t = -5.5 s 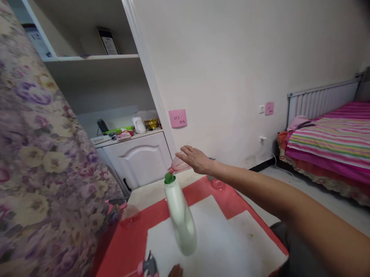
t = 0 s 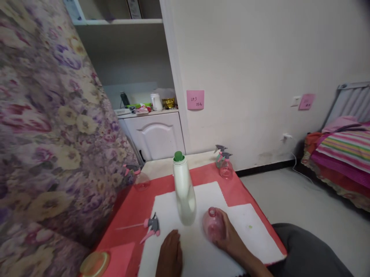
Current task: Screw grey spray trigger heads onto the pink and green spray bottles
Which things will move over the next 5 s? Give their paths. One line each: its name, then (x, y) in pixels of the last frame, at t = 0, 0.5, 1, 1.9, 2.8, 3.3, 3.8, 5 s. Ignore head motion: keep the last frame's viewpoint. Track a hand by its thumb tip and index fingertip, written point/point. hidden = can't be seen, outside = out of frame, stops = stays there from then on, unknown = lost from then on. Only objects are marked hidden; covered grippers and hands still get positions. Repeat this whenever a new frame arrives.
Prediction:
translucent pink spray bottle: hidden (213, 227) (211, 230) (210, 229) (211, 229) (211, 229) (213, 230) (213, 236)
grey and pink spray trigger head: (153, 225) (153, 225) (153, 225) (153, 225) (180, 195) (205, 203) (208, 207) (207, 215)
left hand: (177, 245)/(178, 235) (177, 248)/(180, 237) (159, 244)/(163, 235) (156, 226)/(153, 221) (190, 196)/(188, 193) (211, 204)/(206, 198) (213, 209)/(209, 207) (211, 219)/(212, 210)

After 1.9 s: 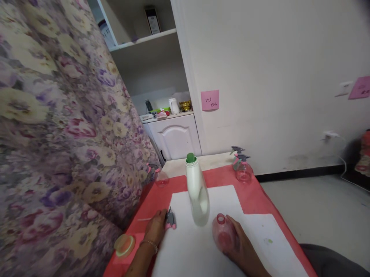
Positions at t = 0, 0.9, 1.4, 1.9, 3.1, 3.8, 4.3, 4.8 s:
translucent pink spray bottle: (223, 232) (223, 232) (223, 232) (225, 234) (225, 240) (222, 245) stops
grey and pink spray trigger head: (170, 219) (186, 196) (214, 206) (218, 210) (217, 218) stops
left hand: (172, 220)/(170, 214) (196, 198)/(195, 194) (219, 208)/(216, 201) (223, 213)/(220, 210) (221, 222)/(223, 214) (221, 227)/(222, 219) stops
right hand: (224, 238)/(227, 217) (224, 236)/(227, 216) (222, 236)/(227, 215) (222, 237)/(227, 215) (224, 247)/(226, 217) (221, 226)/(219, 217) (219, 223)/(218, 219) (219, 223)/(219, 220)

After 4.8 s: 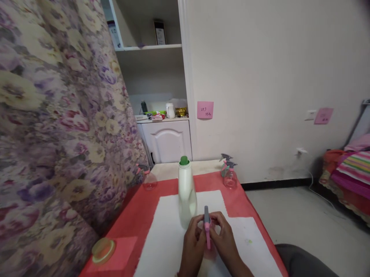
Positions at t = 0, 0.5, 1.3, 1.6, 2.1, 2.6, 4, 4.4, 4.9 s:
grey and pink spray trigger head: (207, 219) (208, 218) (208, 218) (207, 218) (206, 217) (204, 218) (203, 217) (204, 210) (207, 212)
left hand: (207, 225)/(208, 218) (209, 222)/(207, 219) (211, 222)/(209, 221) (210, 222)/(209, 221) (207, 221)/(210, 217) (203, 225)/(207, 215) (196, 217)/(190, 206) (207, 216)/(206, 210) (204, 209)/(206, 204)
right hand: (207, 224)/(207, 220) (207, 223)/(206, 221) (218, 233)/(214, 228) (214, 234)/(212, 222) (211, 226)/(206, 216) (211, 226)/(207, 213) (208, 222)/(209, 220) (207, 221)/(210, 219) (206, 225)/(209, 219)

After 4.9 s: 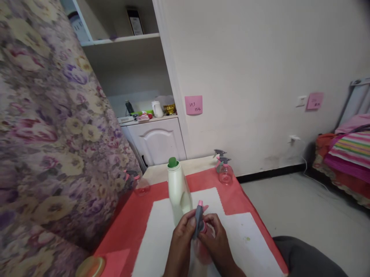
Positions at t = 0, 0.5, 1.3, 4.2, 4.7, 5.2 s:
left hand: (195, 217)/(197, 209) (201, 216)/(198, 214) (201, 216)/(198, 223) unknown

